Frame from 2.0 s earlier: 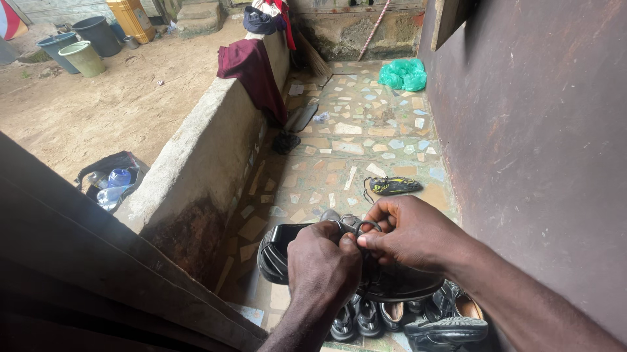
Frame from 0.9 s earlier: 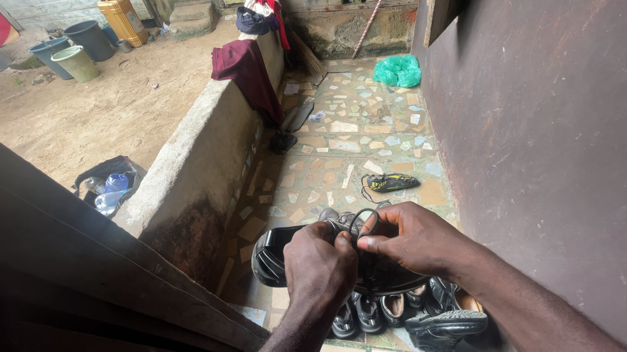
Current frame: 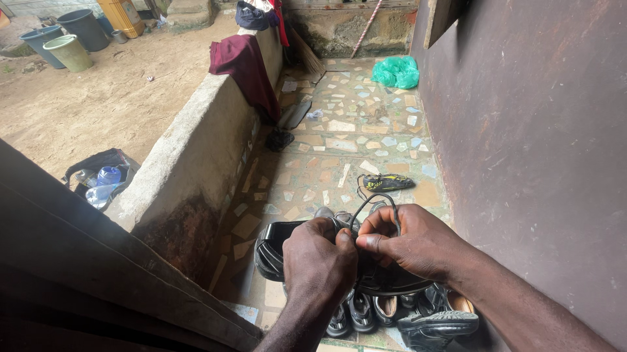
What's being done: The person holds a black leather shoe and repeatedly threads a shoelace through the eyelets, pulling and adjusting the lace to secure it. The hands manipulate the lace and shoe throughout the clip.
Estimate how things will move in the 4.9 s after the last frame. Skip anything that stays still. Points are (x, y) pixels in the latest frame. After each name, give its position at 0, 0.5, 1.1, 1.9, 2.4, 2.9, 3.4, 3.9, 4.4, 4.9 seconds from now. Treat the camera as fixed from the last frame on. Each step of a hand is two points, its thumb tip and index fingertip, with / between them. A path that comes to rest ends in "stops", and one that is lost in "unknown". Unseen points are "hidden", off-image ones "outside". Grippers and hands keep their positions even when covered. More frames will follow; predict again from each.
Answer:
black leather shoe: (359, 263) (361, 270) (369, 266) (365, 263) (366, 264) (366, 265) (371, 265) (378, 260) (369, 260) (369, 265)
black shoelace: (374, 197) (377, 201) (370, 215) (378, 215) (380, 216) (366, 227) (377, 233) (389, 204) (368, 214) (365, 238)
left hand: (346, 230)/(335, 231) (349, 238)/(334, 236) (363, 251)/(340, 236) (358, 243)/(339, 229) (363, 244)/(340, 230) (360, 246)/(339, 230) (364, 253)/(346, 234) (370, 256)/(352, 227) (355, 248)/(339, 227) (359, 248)/(333, 229)
right hand: (358, 241)/(367, 245) (363, 237)/(361, 234) (380, 203)/(378, 212) (384, 199)/(382, 202) (381, 204)/(381, 210) (367, 234)/(375, 239) (380, 217)/(376, 227) (426, 176)/(430, 176) (378, 215)/(376, 206) (368, 247)/(383, 255)

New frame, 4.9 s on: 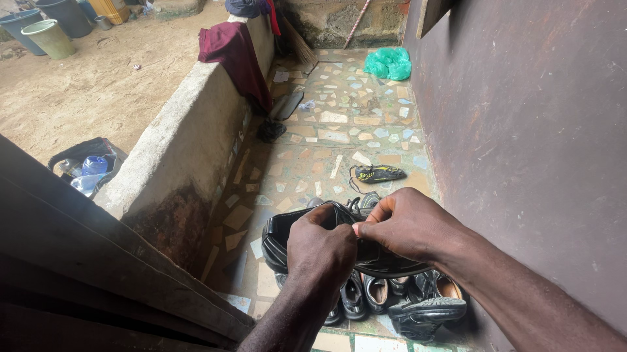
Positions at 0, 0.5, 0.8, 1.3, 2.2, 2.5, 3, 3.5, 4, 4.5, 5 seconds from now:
black leather shoe: (361, 249) (350, 247) (347, 242) (349, 241) (337, 227) (335, 237) (337, 227) (336, 226) (338, 223) (343, 238) (350, 244)
black shoelace: (357, 223) (354, 230) (347, 218) (353, 218) (353, 211) (347, 218) (355, 229) (385, 223) (368, 228) (364, 209) (354, 219)
left hand: (351, 232)/(325, 215) (334, 231)/(325, 222) (336, 217)/(325, 217) (333, 222)/(321, 218) (318, 222)/(303, 219) (318, 222)/(306, 220) (316, 216)/(305, 214) (323, 209)/(311, 212) (316, 214)/(303, 213) (324, 209)/(313, 212) (336, 204)/(325, 204)
right hand: (360, 231)/(374, 240) (365, 222)/(368, 234) (357, 214)/(373, 229) (359, 220)/(365, 229) (360, 197)/(370, 221) (362, 191)/(354, 207) (386, 183)/(363, 192) (366, 191)/(358, 235) (381, 221)/(388, 228) (372, 198)/(370, 191) (353, 222)/(351, 213)

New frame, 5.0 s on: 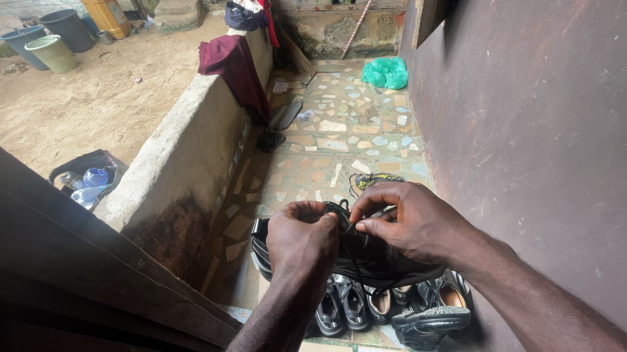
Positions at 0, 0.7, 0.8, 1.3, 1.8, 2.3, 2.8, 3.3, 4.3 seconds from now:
black leather shoe: (349, 254) (373, 259) (375, 260) (356, 257) (360, 259) (361, 258) (351, 243) (355, 246) (359, 259)
black shoelace: (353, 229) (377, 214) (379, 215) (370, 212) (369, 212) (373, 223) (358, 205) (375, 204) (374, 236)
left hand: (334, 215)/(324, 214) (363, 251)/(359, 224) (360, 252)/(362, 228) (364, 239)/(362, 225) (354, 242)/(349, 228) (347, 229)/(350, 230) (345, 217)/(346, 218) (347, 223)/(344, 218) (346, 242)/(351, 236)
right hand: (352, 233)/(349, 223) (383, 206)/(390, 208) (387, 209)/(392, 210) (366, 218)/(350, 205) (371, 201)/(372, 205) (371, 207)/(370, 213) (361, 213)/(355, 205) (386, 185)/(378, 192) (364, 232)/(378, 236)

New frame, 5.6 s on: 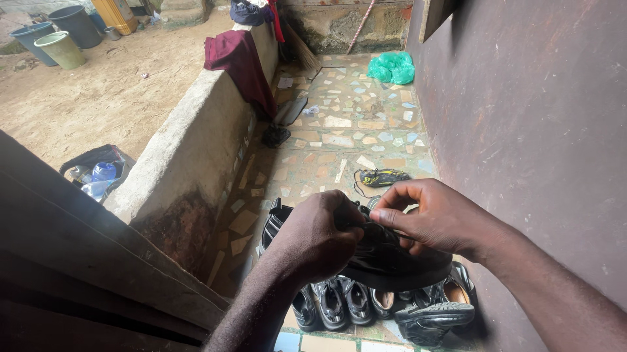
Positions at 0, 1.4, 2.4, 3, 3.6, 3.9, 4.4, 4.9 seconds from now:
black leather shoe: (362, 252) (367, 267) (366, 266) (369, 263) (363, 233) (360, 230) (355, 243) (345, 239)
black shoelace: (370, 219) (377, 230) (380, 240) (386, 242) (386, 215) (388, 221) (369, 226) (369, 234)
left hand: (356, 234)/(355, 229) (358, 241)/(363, 236) (351, 239)/(354, 237) (354, 241)/(357, 237) (356, 223)/(342, 224) (346, 223)/(322, 210) (348, 214)/(349, 213) (334, 208)/(342, 203)
right hand: (376, 219)/(384, 217) (385, 223)/(390, 228) (376, 233)/(383, 240) (381, 229)/(394, 245) (387, 188)/(392, 212) (380, 190)/(388, 210) (374, 209)/(384, 211) (361, 219)/(373, 235)

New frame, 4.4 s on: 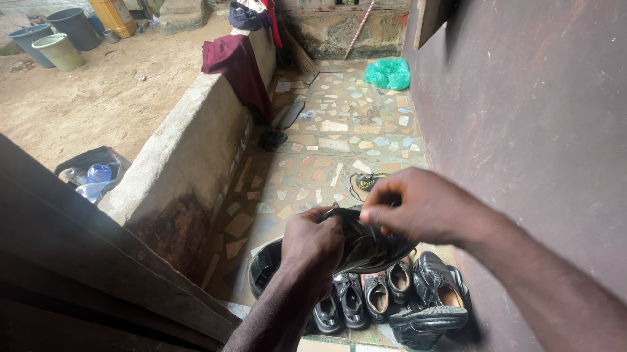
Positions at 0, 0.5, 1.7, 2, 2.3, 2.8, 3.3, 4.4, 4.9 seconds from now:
black leather shoe: (347, 246) (337, 243) (331, 250) (335, 250) (338, 253) stops
black shoelace: (361, 229) (360, 237) (349, 230) (347, 236) (351, 239) (362, 244) (354, 237) (351, 258) (361, 247)
left hand: (340, 218)/(342, 216) (326, 211)/(335, 207) (322, 218)/(329, 222) (327, 222)/(326, 222) (333, 222)/(332, 220) (327, 224)/(325, 222) (324, 228)/(326, 225) (331, 231)/(327, 224) (327, 235)/(331, 228)
right hand: (366, 213)/(375, 214) (353, 222)/(364, 238) (360, 224)/(367, 250) (344, 237)/(363, 255) (349, 238)/(361, 245) (361, 223)/(371, 246) (374, 237)/(381, 249) (346, 250)/(365, 256) (367, 244)/(376, 255)

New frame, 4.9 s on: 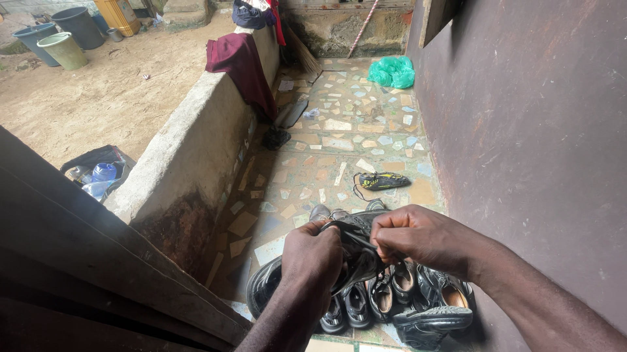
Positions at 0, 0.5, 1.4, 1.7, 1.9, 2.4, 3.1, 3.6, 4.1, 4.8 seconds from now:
black leather shoe: (345, 256) (351, 260) (336, 249) (341, 247) (345, 255) (347, 256) (341, 244) (336, 227) (347, 245) (337, 221)
black shoelace: (370, 248) (365, 253) (397, 251) (363, 247) (354, 249) (354, 242) (357, 236) (361, 243) (366, 245) (351, 230)
left hand: (335, 235)/(339, 228) (346, 230)/(345, 228) (324, 234)/(320, 223) (337, 228)/(324, 223) (344, 235)/(333, 223) (346, 239)/(339, 227) (334, 224)/(326, 218) (328, 211)/(320, 204) (350, 221)/(342, 215) (318, 194)/(313, 192)
right hand: (377, 245)/(386, 256) (364, 249)/(371, 252) (411, 204)/(415, 210) (370, 228)/(388, 213) (351, 242)/(370, 236) (356, 234)/(373, 244) (363, 226)/(375, 244) (365, 216)/(368, 226) (359, 222)/(372, 233) (351, 236)/(369, 234)

